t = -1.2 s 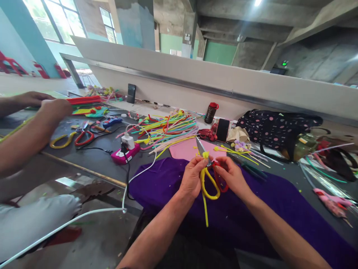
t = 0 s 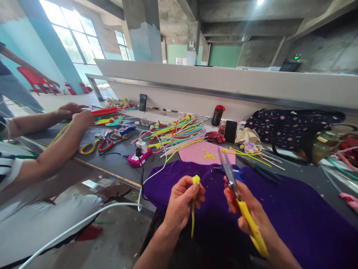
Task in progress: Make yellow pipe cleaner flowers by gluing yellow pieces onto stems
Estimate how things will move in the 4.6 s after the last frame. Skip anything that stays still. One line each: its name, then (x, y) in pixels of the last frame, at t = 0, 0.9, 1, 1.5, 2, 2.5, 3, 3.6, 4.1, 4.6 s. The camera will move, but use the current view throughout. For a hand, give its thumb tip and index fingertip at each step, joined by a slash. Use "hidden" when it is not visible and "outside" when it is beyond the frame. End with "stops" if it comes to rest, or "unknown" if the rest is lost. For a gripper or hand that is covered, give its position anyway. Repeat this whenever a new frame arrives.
scissors with yellow and red handles: (238, 197) (215, 206) (215, 205) (216, 209) (217, 210) (217, 210) (218, 211) (220, 207) (214, 206) (214, 207)
left hand: (199, 186)/(196, 187) (204, 191)/(202, 185) (204, 191)/(203, 184) (202, 192)/(202, 186) (202, 192)/(202, 187) (203, 192)/(203, 187) (203, 192)/(202, 188) (200, 188)/(201, 184) stops
right hand: (231, 218)/(226, 183) (213, 220)/(218, 188) (212, 219)/(218, 188) (218, 225)/(216, 192) (217, 225)/(215, 193) (218, 225)/(216, 194) (217, 224)/(216, 194) (219, 225)/(219, 193) (213, 219)/(215, 191) (212, 221)/(214, 193)

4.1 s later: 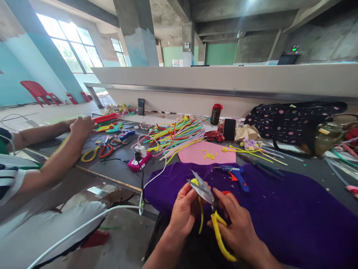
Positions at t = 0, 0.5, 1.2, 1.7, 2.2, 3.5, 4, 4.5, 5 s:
left hand: (198, 189)/(200, 183) (196, 191)/(200, 184) (197, 190)/(197, 186) (195, 188)/(198, 188) (198, 191)/(198, 186) (198, 190)/(198, 186) (199, 190)/(197, 188) stops

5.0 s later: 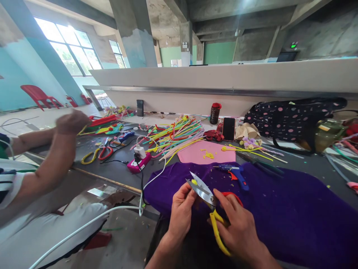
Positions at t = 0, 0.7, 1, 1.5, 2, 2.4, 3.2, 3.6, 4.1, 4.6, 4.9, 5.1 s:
yellow pipe cleaner flower with stem: (194, 182) (194, 181) (194, 181) (191, 181) (190, 183) (192, 183) (198, 187) (206, 191) (201, 196) (206, 189) stops
scissors with yellow and red handles: (214, 206) (214, 206) (214, 206) (227, 205) (218, 208) (215, 207) (224, 192) (219, 191) (215, 196) (219, 191) stops
left hand: (196, 190)/(198, 189) (197, 190)/(199, 190) (197, 190)/(199, 190) (194, 186)/(198, 189) (192, 187)/(196, 190) (193, 189)/(196, 191) (200, 193)/(204, 193) (206, 197)/(210, 198) (206, 202)/(208, 197) (205, 196)/(205, 187) (200, 195)/(202, 197) (202, 195)/(202, 196)
right hand: (216, 218)/(216, 192) (216, 218)/(216, 191) (217, 217)/(216, 192) (223, 218)/(222, 191) (220, 224)/(216, 196) (216, 224)/(216, 196) (214, 209)/(215, 186) (207, 204)/(210, 184) (207, 208)/(208, 188) (213, 201)/(215, 182) stops

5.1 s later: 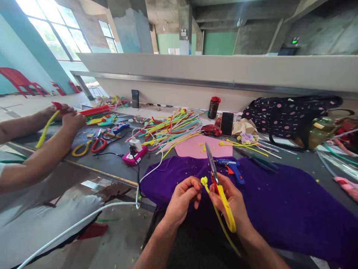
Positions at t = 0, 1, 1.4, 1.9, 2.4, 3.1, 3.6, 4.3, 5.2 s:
yellow pipe cleaner flower with stem: (204, 182) (204, 181) (205, 179) (214, 176) (206, 184) (205, 187) (198, 183) stops
scissors with yellow and red handles: (218, 183) (220, 183) (220, 182) (228, 177) (220, 183) (221, 184) (227, 205) (218, 204) (218, 202)
left hand: (199, 190)/(199, 190) (212, 185)/(215, 186) (209, 183)/(215, 184) (206, 179)/(207, 183) (206, 191)/(209, 179) (208, 192)/(210, 184) (201, 187)/(200, 182) (202, 192)/(204, 187) (200, 189)/(202, 187)
right hand: (210, 194)/(212, 176) (213, 191)/(217, 173) (214, 190)/(218, 173) (219, 186)/(223, 171) (213, 194)/(213, 177) (211, 196)/(213, 180) (221, 222)/(222, 187) (218, 219)/(218, 191) (220, 213)/(220, 189)

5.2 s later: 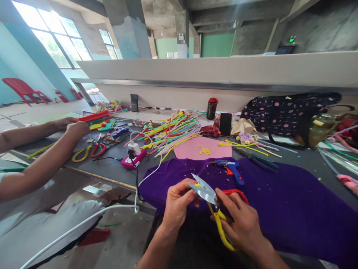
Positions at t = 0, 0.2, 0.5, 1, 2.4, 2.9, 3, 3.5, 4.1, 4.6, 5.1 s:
yellow pipe cleaner flower with stem: (197, 185) (197, 184) (195, 183) (194, 184) (191, 185) stops
left hand: (197, 191)/(199, 189) (197, 191)/(199, 188) (196, 190)/(198, 187) (194, 188)/(195, 184) (191, 188)/(193, 183) (191, 186)/(190, 183) (189, 185)/(189, 183) (188, 186)/(189, 184) (189, 189)/(188, 183) stops
right hand: (218, 215)/(218, 191) (220, 213)/(217, 191) (219, 213)/(217, 190) (217, 217)/(216, 191) (218, 220)/(215, 194) (218, 223)/(212, 196) (217, 223)/(212, 195) (210, 221)/(211, 195) (212, 220)/(212, 193) (212, 223)/(211, 196) (212, 223)/(210, 196)

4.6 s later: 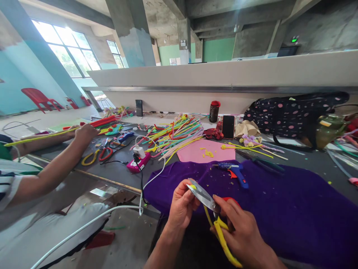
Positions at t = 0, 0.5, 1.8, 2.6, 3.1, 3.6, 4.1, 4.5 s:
right hand: (216, 227)/(215, 199) (217, 226)/(214, 199) (224, 226)/(218, 199) (219, 223)/(216, 197) (222, 229)/(215, 201) (221, 228)/(215, 201) (219, 227)/(215, 200) (219, 225)/(215, 200)

